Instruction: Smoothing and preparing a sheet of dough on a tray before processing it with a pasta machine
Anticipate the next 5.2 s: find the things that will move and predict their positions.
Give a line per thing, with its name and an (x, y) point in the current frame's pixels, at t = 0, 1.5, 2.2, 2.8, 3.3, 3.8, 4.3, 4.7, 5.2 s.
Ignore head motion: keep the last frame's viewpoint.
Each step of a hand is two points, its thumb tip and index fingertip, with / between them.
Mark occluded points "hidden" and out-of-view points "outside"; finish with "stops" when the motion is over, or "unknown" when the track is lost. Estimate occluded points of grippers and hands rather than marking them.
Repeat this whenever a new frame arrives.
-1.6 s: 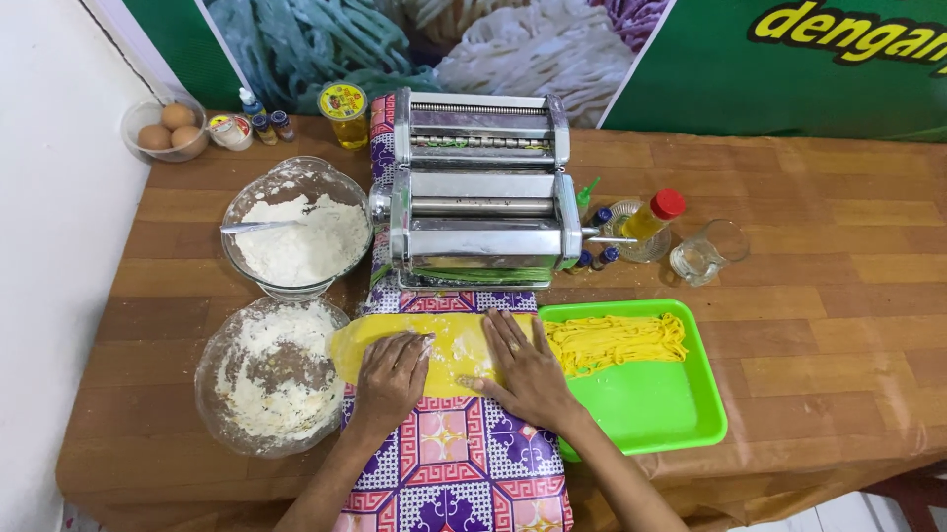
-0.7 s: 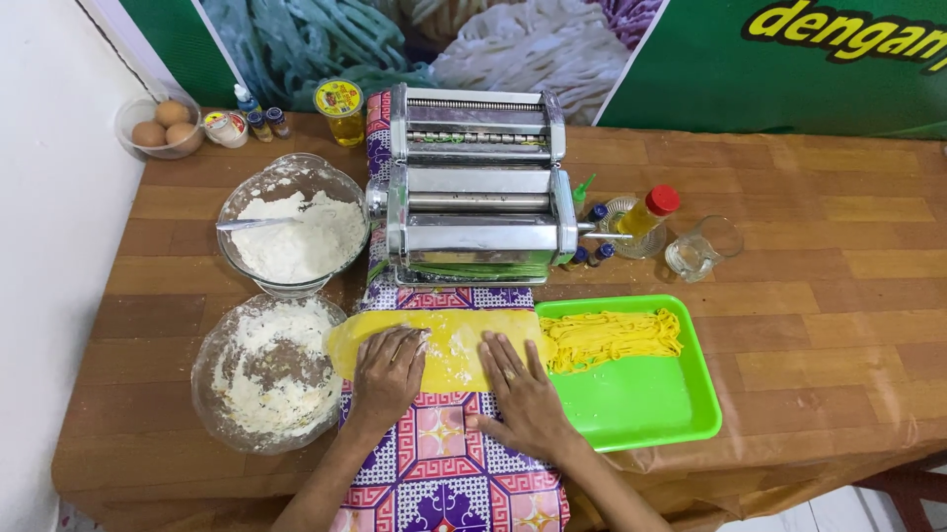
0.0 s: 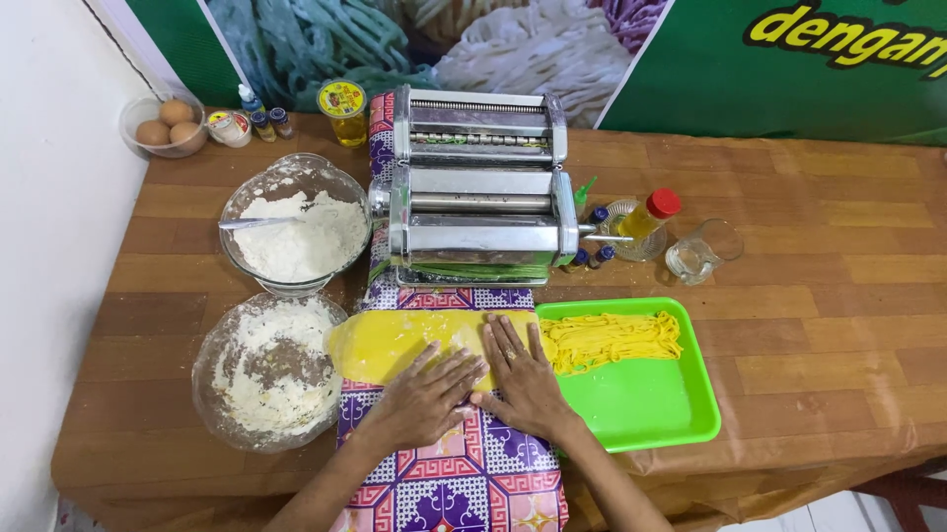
left hand: (473, 415)/(481, 367) (457, 412)/(457, 349) (426, 421)/(426, 353) (428, 416)/(427, 354) (425, 412)/(418, 348) (423, 434)/(428, 372) (437, 376)/(408, 312) (440, 382)/(410, 317) (417, 392)/(404, 335)
right hand: (469, 396)/(489, 325) (466, 409)/(488, 328) (472, 427)/(474, 346) (470, 429)/(472, 352) (437, 425)/(444, 350) (475, 445)/(461, 369) (458, 388)/(467, 321) (442, 381)/(456, 317) (462, 402)/(458, 334)

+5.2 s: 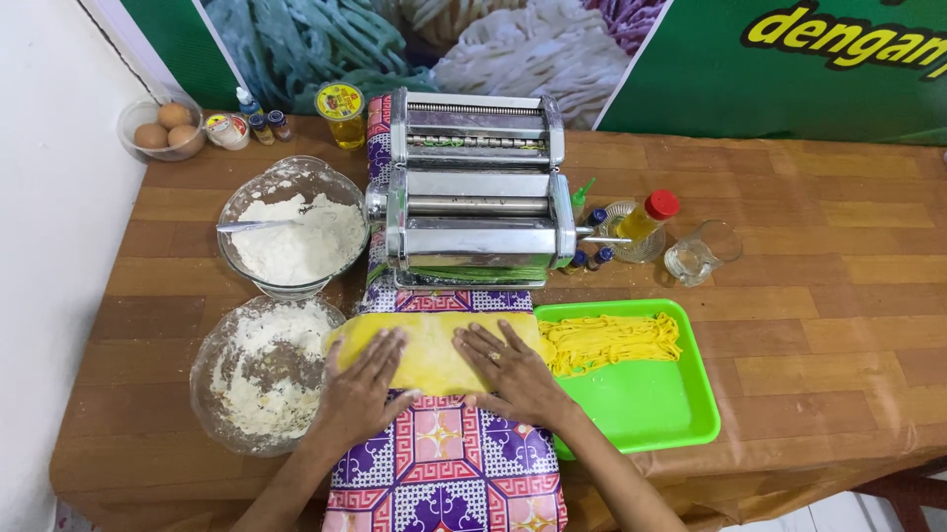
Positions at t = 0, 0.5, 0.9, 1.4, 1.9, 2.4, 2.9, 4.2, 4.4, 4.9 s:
yellow dough sheet: (436, 352) (436, 350) (438, 351) (439, 349) (442, 350) (445, 353) (475, 351) stops
left hand: (417, 392)/(404, 336) (415, 386)/(399, 332) (438, 411)/(426, 336) (402, 410)/(395, 347) (363, 339)/(355, 311) (330, 350)/(321, 331) (363, 339)/(360, 339) (308, 267)/(322, 251) (306, 269)/(320, 253) (309, 259)/(319, 253)
right hand: (462, 403)/(458, 335) (423, 405)/(422, 342) (460, 383)/(475, 314) (474, 375)/(484, 316) (521, 331)/(536, 304) (529, 339)/(539, 342) (584, 326)/(587, 338) (498, 331)/(503, 321) stops

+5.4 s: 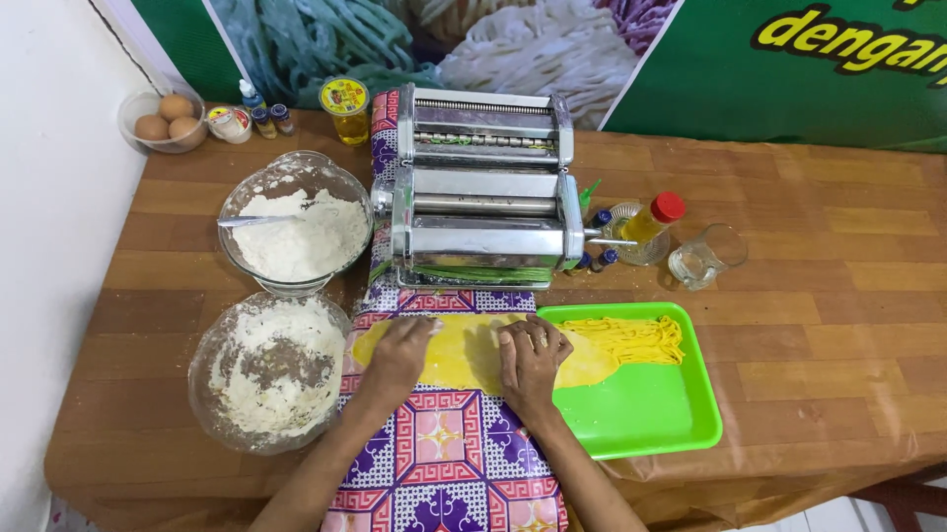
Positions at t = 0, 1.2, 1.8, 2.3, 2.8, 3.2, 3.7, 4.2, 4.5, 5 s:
left hand: (427, 331)/(434, 319) (422, 342)/(427, 329) (390, 333)/(396, 318) (390, 352)/(400, 332) (442, 381)/(426, 329) (433, 379)/(420, 336) (438, 382)/(409, 329) (425, 396)/(409, 334) (431, 410)/(420, 343) (433, 426)/(431, 362)
right hand: (505, 336)/(504, 329) (507, 336)/(503, 332) (508, 337)/(504, 334) (488, 344)/(489, 332) (423, 412)/(441, 337) (430, 422)/(433, 343) (452, 440)/(473, 350) (452, 436)/(473, 348) (449, 458)/(447, 375) (469, 431)/(478, 349)

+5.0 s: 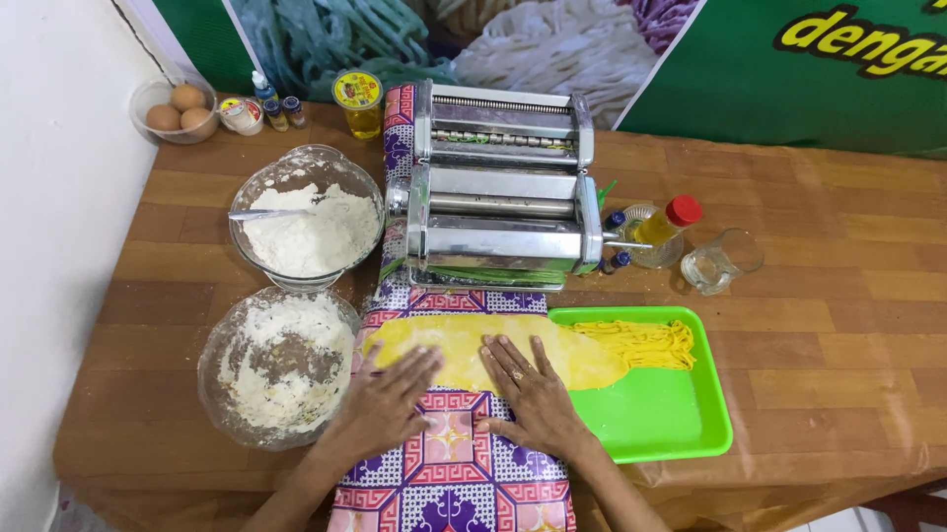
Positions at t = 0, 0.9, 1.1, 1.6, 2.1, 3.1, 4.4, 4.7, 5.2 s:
yellow dough sheet: (493, 353) (492, 352) (491, 353) (492, 352) (480, 353) (476, 336) (483, 343) stops
left hand: (440, 424)/(439, 360) (426, 372)/(410, 314) (408, 398)/(381, 336) (417, 414)/(420, 355) (406, 350)/(389, 313) (372, 338)/(378, 331) (428, 328)/(411, 289) (377, 273)/(373, 258) (398, 175)/(395, 183)
right hand: (477, 430)/(487, 347) (460, 398)/(476, 326) (473, 398)/(496, 323) (477, 440)/(462, 369) (537, 341)/(545, 307) (578, 360)/(565, 350) (591, 279)/(596, 267) (593, 262)/(608, 240) (567, 207)/(584, 173)

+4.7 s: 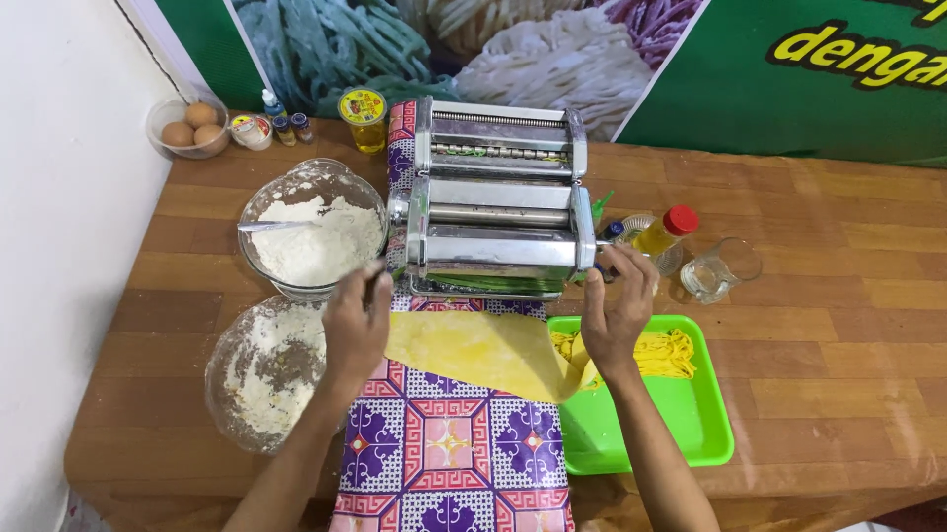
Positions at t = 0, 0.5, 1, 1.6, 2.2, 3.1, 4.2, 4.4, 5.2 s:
yellow dough sheet: (485, 352) (485, 352) (485, 352) (485, 352) (485, 352) (485, 352) (478, 353) (479, 356) (505, 364)
left hand: (381, 284)/(377, 269) (401, 189)/(399, 197) (392, 203)/(399, 191) (387, 206)/(402, 186) (394, 197)/(403, 188) (390, 195)/(402, 188) (406, 331)/(393, 318) (437, 341)/(422, 340) (428, 289)/(459, 304)
right hand: (591, 272)/(606, 251) (565, 219)/(581, 186) (573, 224)/(574, 192) (574, 224)/(573, 193) (575, 224)/(570, 192) (575, 226)/(570, 192) (528, 336)/(524, 316) (486, 359)/(485, 314) (496, 344)/(489, 344)

